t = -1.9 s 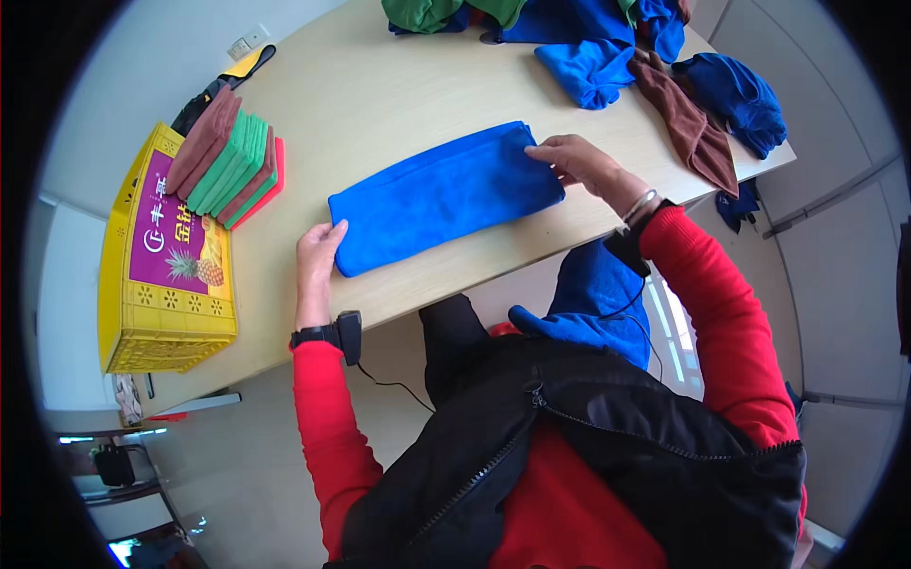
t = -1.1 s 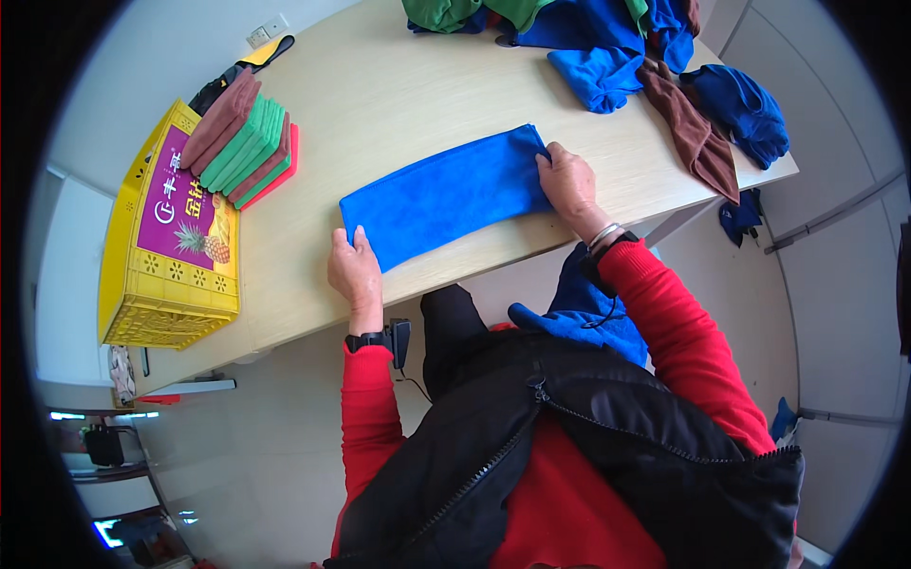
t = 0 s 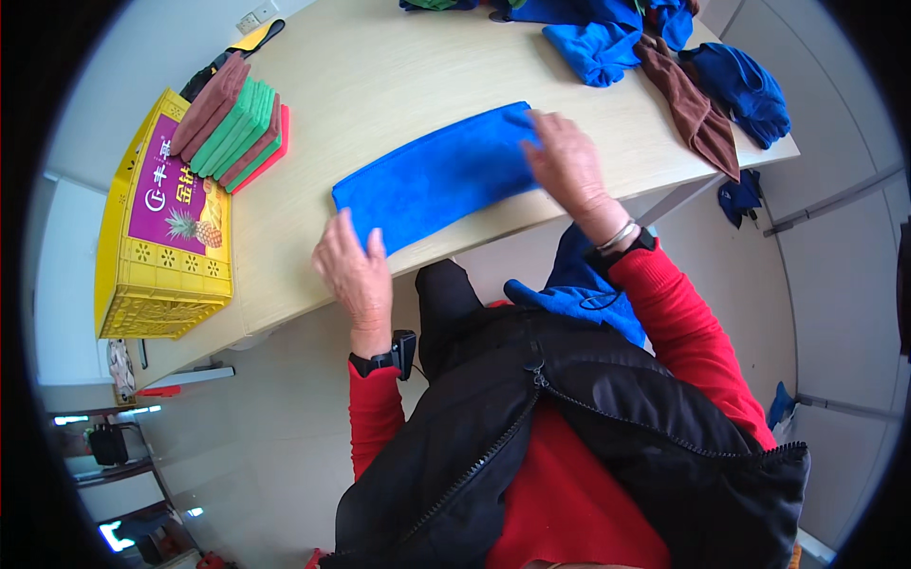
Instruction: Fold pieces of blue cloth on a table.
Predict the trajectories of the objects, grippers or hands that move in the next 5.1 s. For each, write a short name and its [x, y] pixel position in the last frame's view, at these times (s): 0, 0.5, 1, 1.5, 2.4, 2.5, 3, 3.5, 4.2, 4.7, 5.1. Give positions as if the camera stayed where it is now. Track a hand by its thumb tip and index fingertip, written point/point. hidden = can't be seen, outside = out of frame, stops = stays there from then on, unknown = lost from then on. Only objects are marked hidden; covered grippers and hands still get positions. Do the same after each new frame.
left hand: [378, 232]/[344, 210] [417, 235]/[412, 210] [422, 222]/[422, 199] [420, 217]/[423, 193] [355, 273]/[352, 246] [348, 277]/[343, 252] [399, 213]/[391, 188] [399, 213]/[372, 183] [473, 253]/[458, 210] [383, 250]/[356, 232] [371, 223]/[340, 217]
right hand: [520, 152]/[525, 121] [465, 216]/[443, 188] [464, 211]/[449, 192] [495, 193]/[483, 171] [568, 194]/[553, 171] [569, 193]/[552, 170] [486, 188]/[471, 153] [489, 169]/[493, 133] [480, 173]/[476, 139] [497, 167]/[495, 134] [495, 160]/[492, 131]

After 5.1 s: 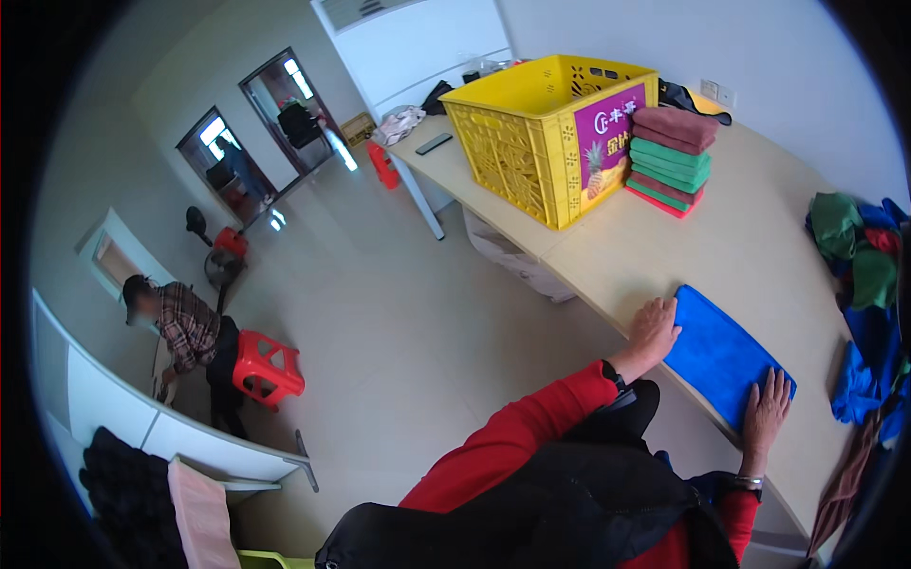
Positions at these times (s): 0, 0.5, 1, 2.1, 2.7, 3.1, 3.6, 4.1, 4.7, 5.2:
blue cloth: [723, 356] [723, 356] [723, 356] [723, 356] [723, 360] [751, 360] [763, 398] [763, 408] [760, 390] [760, 390]
left hand: [678, 327]/[673, 301] [676, 324]/[669, 314] [679, 321]/[670, 311] [681, 311]/[678, 305] [690, 301]/[691, 299] [768, 329]/[768, 325] [791, 387]/[784, 381] [791, 389]/[774, 388] [744, 397]/[763, 374] [736, 405]/[760, 376]
right hand: [758, 389]/[775, 371] [760, 389]/[776, 372] [760, 388]/[777, 371] [756, 392]/[776, 376] [720, 368]/[743, 350] [718, 373]/[740, 352] [693, 423]/[713, 405] [698, 431]/[714, 412] [699, 438]/[716, 416] [757, 382]/[776, 366]

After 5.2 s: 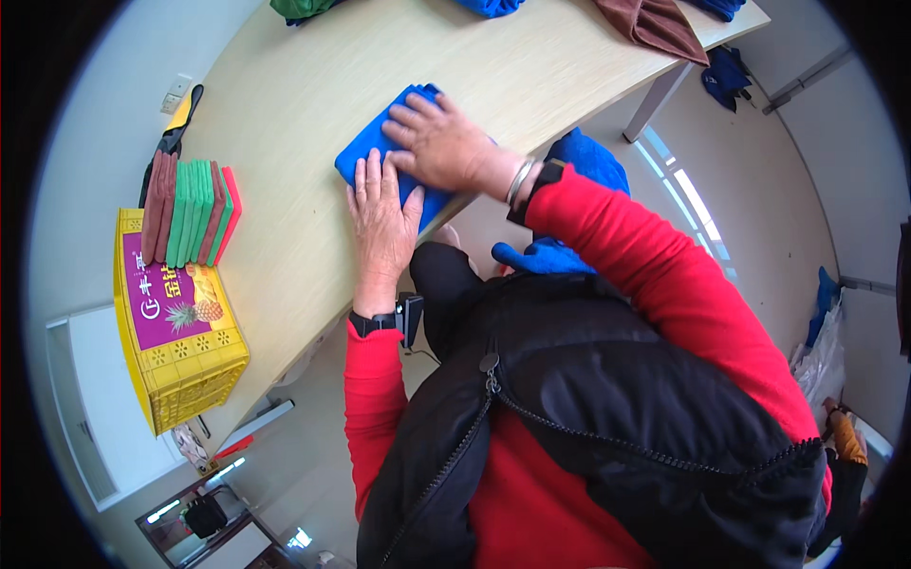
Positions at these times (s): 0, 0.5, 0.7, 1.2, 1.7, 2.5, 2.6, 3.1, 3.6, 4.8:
left hand: [419, 191]/[390, 154] [410, 224]/[377, 200] [415, 212]/[386, 195] [400, 208]/[393, 189] [398, 231]/[389, 203] [440, 161]/[399, 134] [435, 160]/[395, 135] [423, 161]/[392, 134] [398, 160]/[369, 138] [401, 181]/[375, 162]
right hand: [395, 159]/[385, 126] [408, 131]/[403, 100] [404, 134]/[401, 102] [405, 135]/[402, 103] [404, 137]/[402, 105] [426, 133]/[417, 101] [423, 134]/[414, 102] [418, 141]/[403, 111] [401, 148]/[386, 114] [430, 140]/[425, 102]

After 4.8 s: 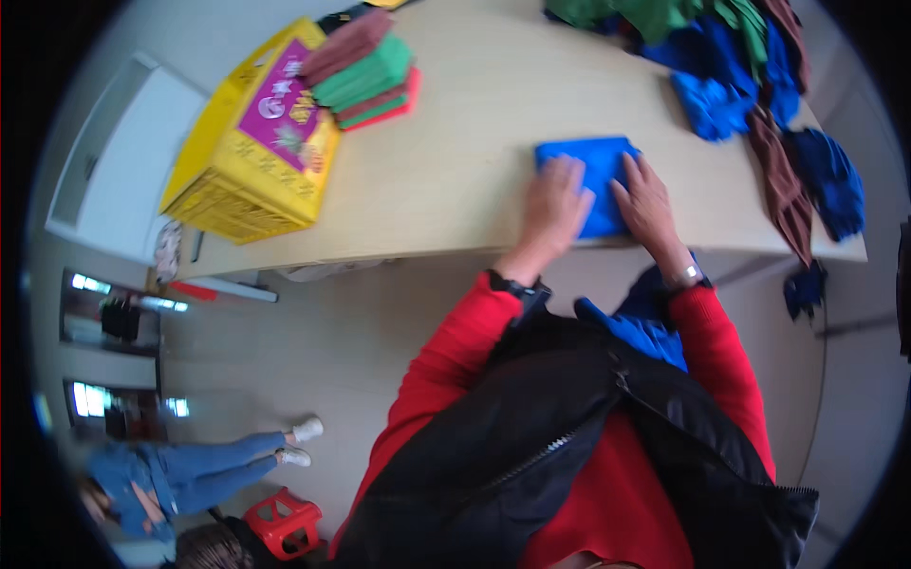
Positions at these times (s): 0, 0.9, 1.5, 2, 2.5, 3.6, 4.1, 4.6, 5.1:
blue cloth: [595, 182] [421, 177] [339, 37] [317, 31] [317, 40] stops
blue cloth: [712, 107] [712, 107] [712, 107] [712, 107] [712, 107] [603, 84] [542, 114] [550, 79] [557, 68]
left hand: [585, 193]/[577, 164] [393, 153]/[401, 154] [318, 36]/[330, 37] [299, 44]/[319, 45] [439, 177]/[453, 184] [531, 91]/[519, 92] [410, 16]/[410, 17] outside outside
right hand: [618, 182]/[631, 154] [601, 210]/[600, 180] [606, 219]/[608, 184] [591, 206]/[592, 186] [748, 126]/[744, 111] [660, 4]/[664, 1] [705, 68]/[703, 62] [717, 35]/[719, 32] [740, 27]/[734, 20]

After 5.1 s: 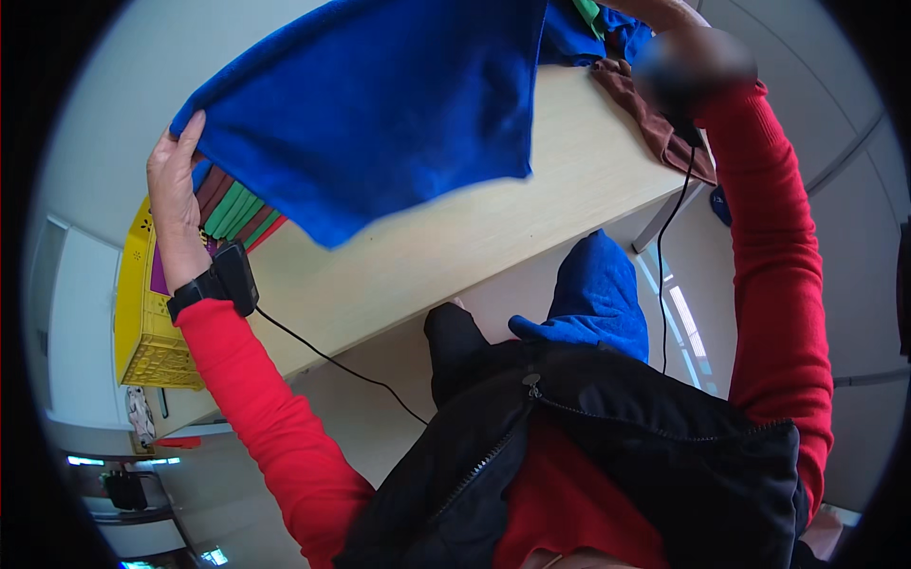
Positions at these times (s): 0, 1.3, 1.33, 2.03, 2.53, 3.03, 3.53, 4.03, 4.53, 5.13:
blue cloth: [373, 107] [395, 193] [398, 192] [406, 206] [397, 212] [400, 211] [400, 211] [389, 172] [404, 215] [411, 226]
left hand: [204, 114]/[209, 107] [307, 229]/[314, 224] [314, 220]/[321, 213] [337, 206]/[331, 201] [335, 220]/[330, 221] [379, 231]/[368, 203] [349, 226]/[337, 201] [300, 194]/[295, 189] [329, 300]/[332, 286] [397, 243]/[385, 213]
right hand: outside [466, 173]/[465, 168] [455, 170]/[453, 163] [422, 196]/[424, 162] [430, 194]/[430, 161] [411, 198]/[408, 164] [474, 144]/[469, 122] [478, 108]/[469, 100] [513, 208]/[504, 201] [422, 220]/[414, 186]

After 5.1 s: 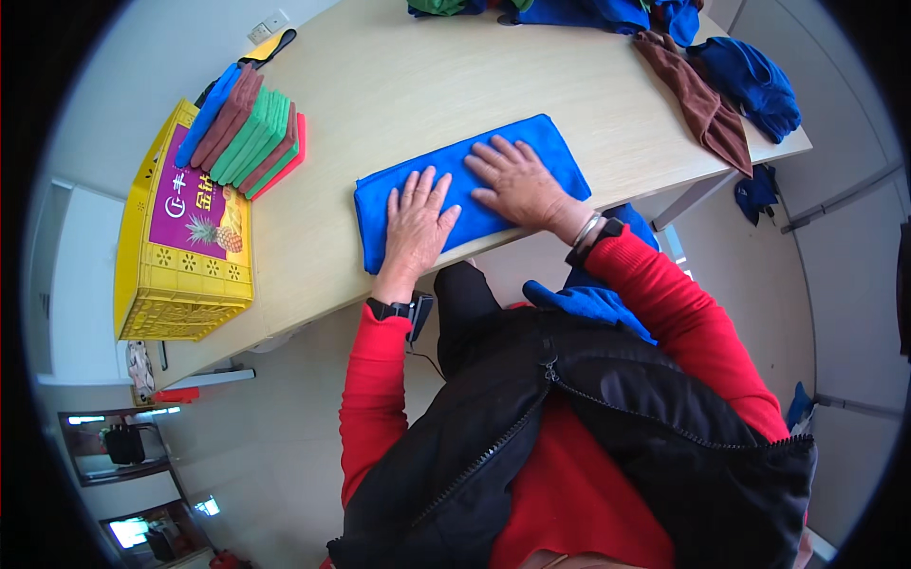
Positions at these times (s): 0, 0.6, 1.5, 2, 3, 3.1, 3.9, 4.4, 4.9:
blue cloth: [463, 192] [463, 192] [457, 193] [466, 188] [466, 188] [466, 188] [442, 184] [508, 170] [501, 175]
left hand: [448, 208]/[438, 176] [377, 191]/[369, 171] [367, 183]/[355, 182] [364, 186]/[357, 178] [390, 204]/[360, 189] [382, 210]/[352, 205] [367, 161]/[369, 150] [506, 140]/[484, 100] [462, 149]/[452, 128]
right hand: [477, 188]/[471, 153] [507, 161]/[512, 125] [497, 166]/[505, 131] [507, 162]/[524, 126] [544, 148]/[548, 120] [537, 154]/[540, 122] [448, 201]/[437, 173] [484, 266]/[479, 249] [489, 262]/[475, 232]

